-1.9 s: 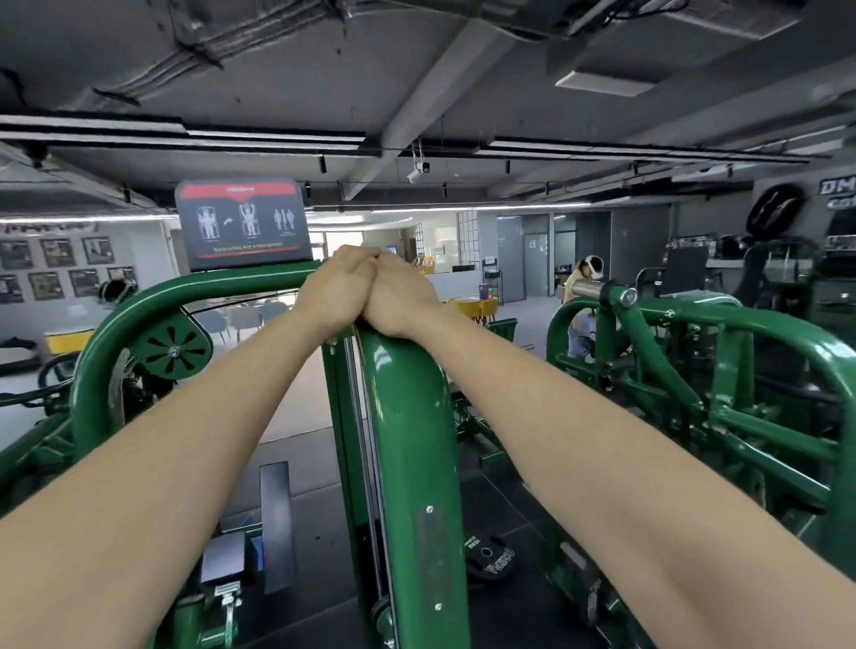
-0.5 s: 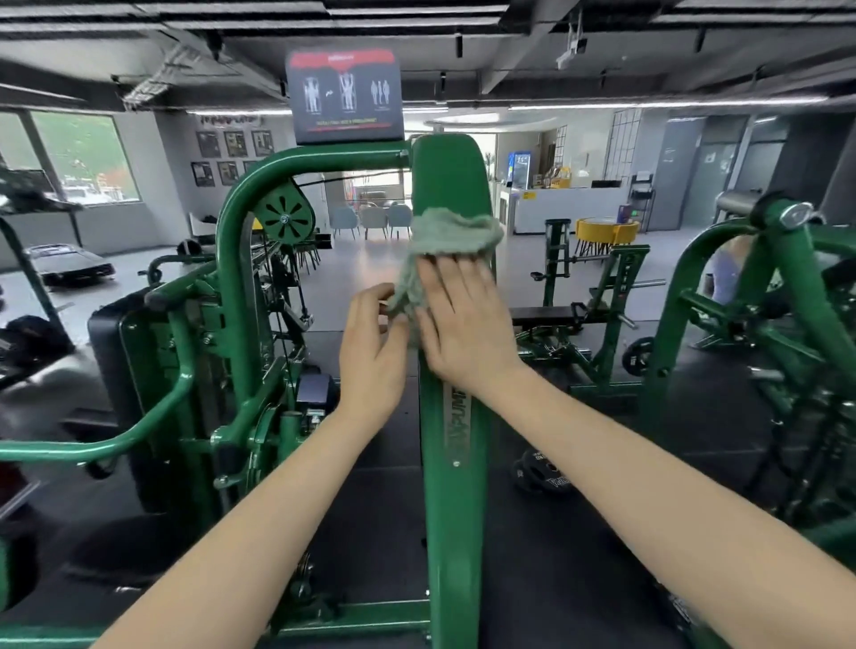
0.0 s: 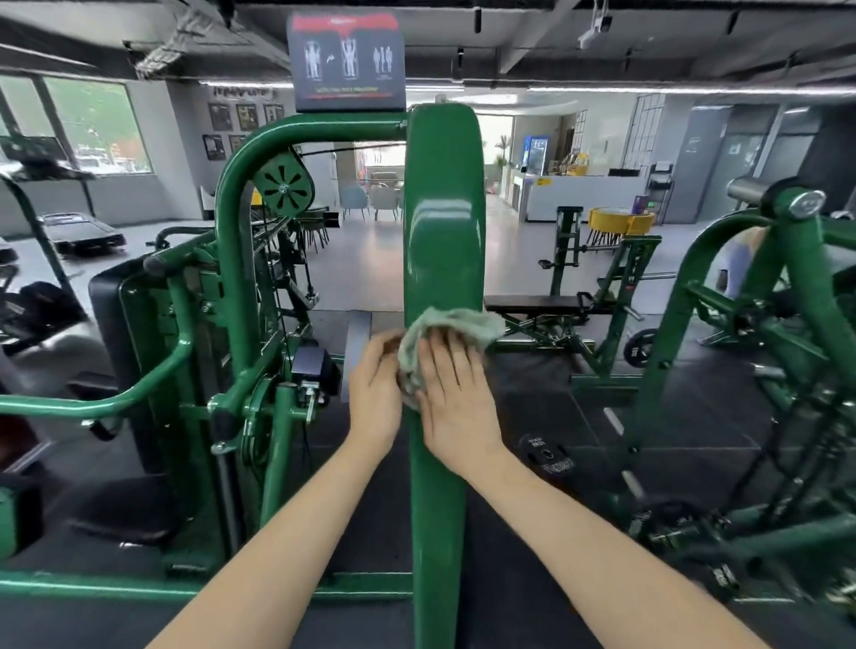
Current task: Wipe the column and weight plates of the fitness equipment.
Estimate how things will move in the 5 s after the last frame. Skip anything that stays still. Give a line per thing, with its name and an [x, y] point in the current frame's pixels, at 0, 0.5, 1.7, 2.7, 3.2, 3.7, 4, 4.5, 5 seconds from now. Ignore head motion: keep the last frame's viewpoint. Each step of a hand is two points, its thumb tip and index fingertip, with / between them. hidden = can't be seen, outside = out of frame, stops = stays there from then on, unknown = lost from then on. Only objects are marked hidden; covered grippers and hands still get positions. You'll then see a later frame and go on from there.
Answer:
light green cleaning cloth: [444, 335] [450, 225] [434, 463] [434, 501] [437, 580] [432, 594] [435, 628] outside outside
left hand: [397, 362]/[414, 339] [384, 371]/[406, 371] [395, 447]/[418, 452] [403, 515]/[428, 493] [405, 594]/[425, 566] [404, 612]/[419, 615] [410, 637]/[422, 648] outside outside
right hand: [425, 387]/[432, 337] [427, 292]/[445, 234] [419, 491]/[431, 457] [418, 523]/[433, 496] [424, 607]/[432, 578] [417, 613]/[430, 599] [419, 648]/[430, 624] outside outside

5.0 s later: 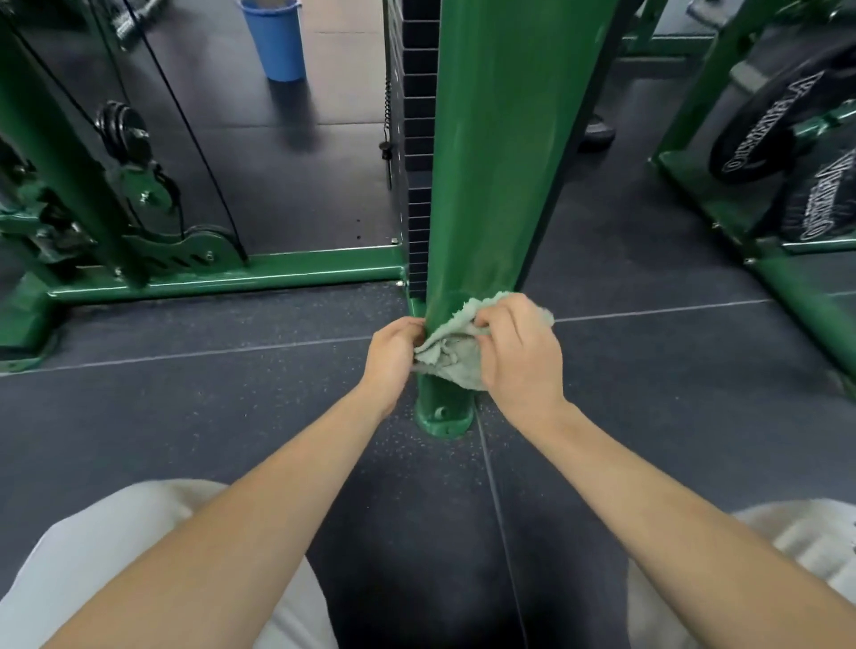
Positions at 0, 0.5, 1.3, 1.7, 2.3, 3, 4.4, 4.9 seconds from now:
light green cleaning cloth: [461, 343] [445, 419] [434, 421] [424, 397] [428, 343] [422, 249] hidden hidden
left hand: [416, 336]/[438, 334] [400, 417]/[411, 405] [412, 445]/[424, 442] [428, 418]/[437, 391] [425, 392]/[438, 340] [436, 317]/[431, 262] unknown
right hand: [496, 320]/[485, 317] [445, 433]/[448, 420] [448, 449]/[439, 419] [449, 447]/[426, 406] [455, 393]/[448, 399] [497, 330]/[468, 311] unknown

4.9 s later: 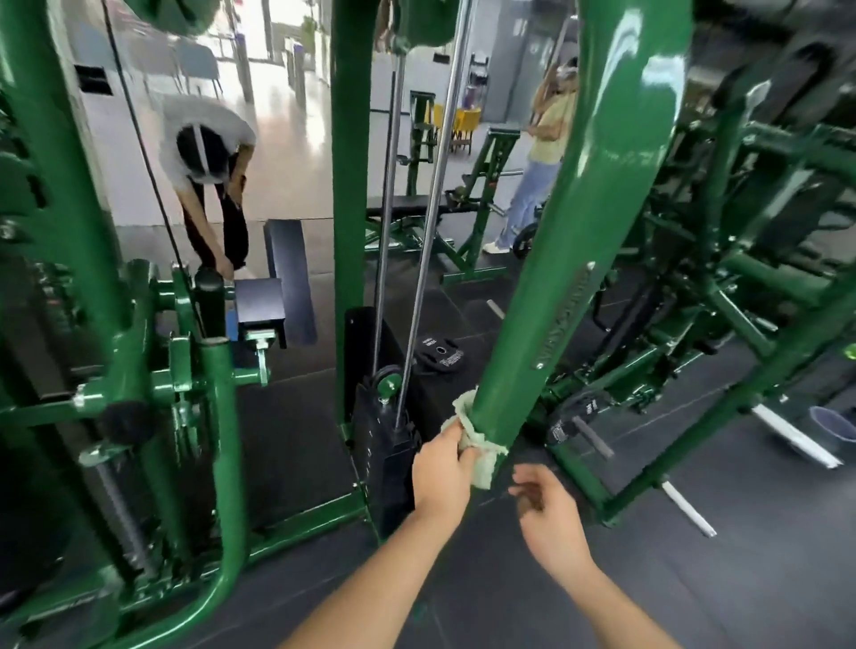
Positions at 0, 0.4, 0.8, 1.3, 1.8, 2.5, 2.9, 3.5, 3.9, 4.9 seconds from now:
light green cleaning cloth: [477, 436] [513, 367] [565, 215] [604, 33] outside outside outside outside outside outside
left hand: [477, 449]/[475, 437] [514, 379]/[515, 341] [548, 242]/[545, 168] [567, 149]/[616, 65] [603, 84]/outside outside outside outside outside outside
right hand: [534, 507]/[515, 476] [558, 419]/[562, 373] [582, 345]/[601, 295] [589, 293]/[618, 229] [621, 71]/[647, 11] outside outside outside outside outside

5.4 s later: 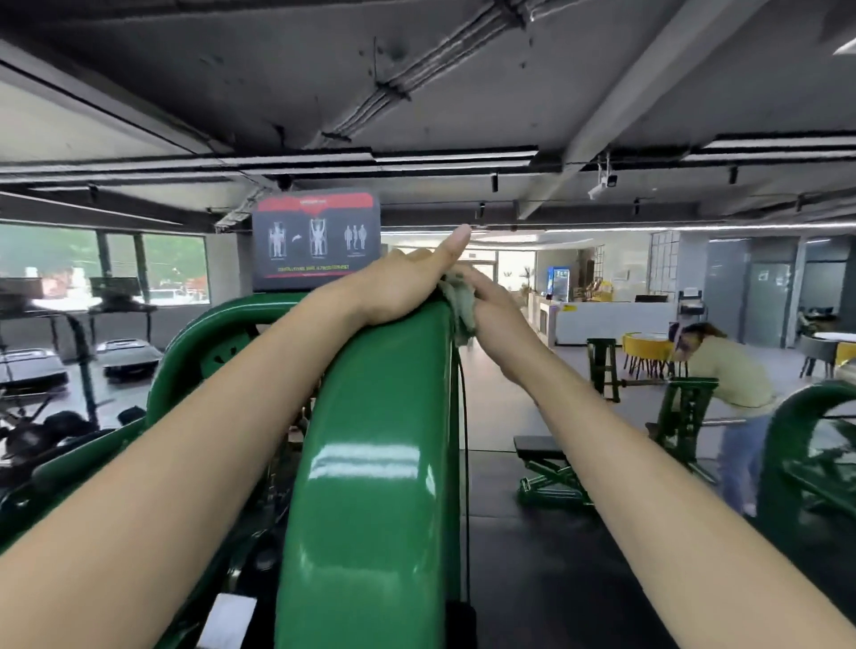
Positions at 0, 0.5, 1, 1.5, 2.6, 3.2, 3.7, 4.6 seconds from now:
light green cleaning cloth: [459, 302] [451, 315] [467, 343] [481, 334] [465, 613] outside outside outside
left hand: [469, 220]/[453, 260] [399, 256]/[382, 283] [438, 332]/[425, 315] [420, 389]/[410, 356] [378, 599]/[298, 545] outside/[291, 623] outside outside
right hand: [448, 299]/[428, 274] [458, 326]/[449, 287] [467, 376]/[456, 315] [479, 354]/[471, 295] outside/[457, 559] outside outside outside

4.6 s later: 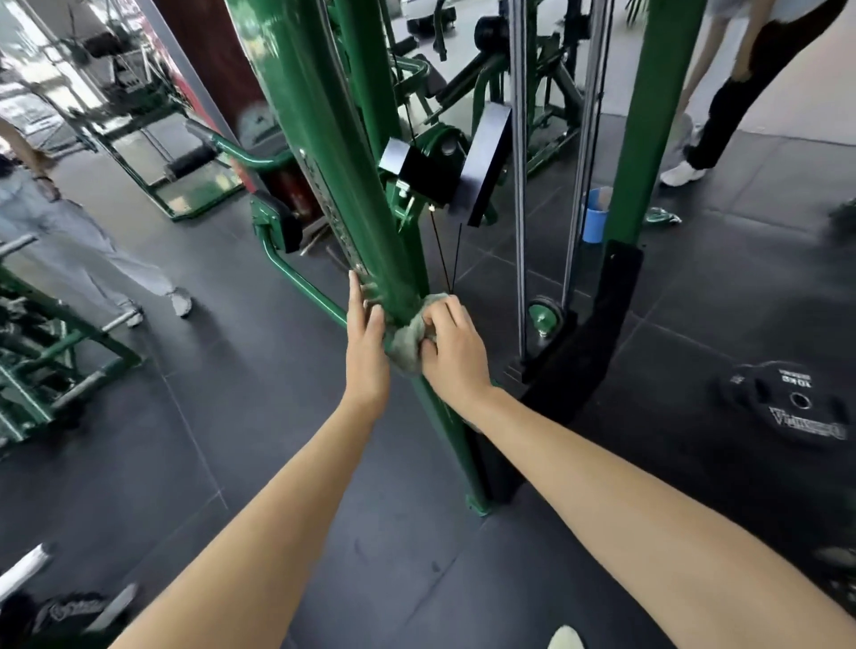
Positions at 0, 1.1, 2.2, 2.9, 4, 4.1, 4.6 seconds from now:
light green cleaning cloth: [413, 337] [432, 396] [461, 447] [473, 470] [481, 479] [483, 482] [487, 502]
left hand: [379, 304]/[352, 269] [426, 435]/[428, 398] [442, 449]/[443, 437] [452, 464]/[461, 460] [464, 485]/[452, 465] [467, 486]/[453, 468] [470, 490]/[456, 476]
right hand: [436, 343]/[428, 328] [450, 398]/[446, 390] [469, 466]/[457, 450] [479, 479]/[473, 471] [484, 488]/[481, 484] [485, 493]/[482, 488] [496, 522]/[490, 511]

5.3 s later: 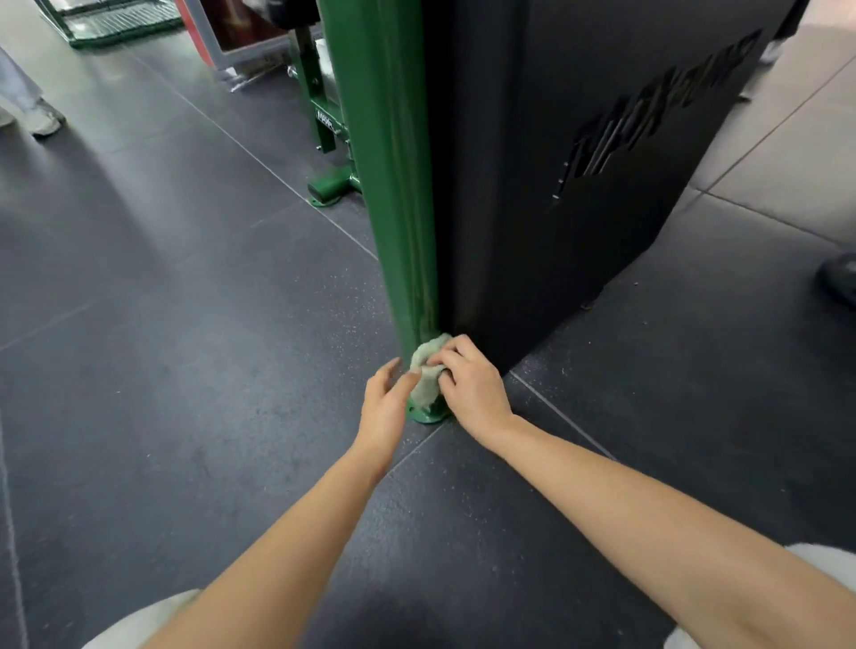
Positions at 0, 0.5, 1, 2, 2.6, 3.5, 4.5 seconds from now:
light green cleaning cloth: [428, 369] [231, 157] hidden hidden hidden hidden hidden
left hand: [418, 367]/[406, 353] [196, 183]/[286, 196] unknown
right hand: [445, 373]/[434, 365] [366, 133]/[248, 63] unknown

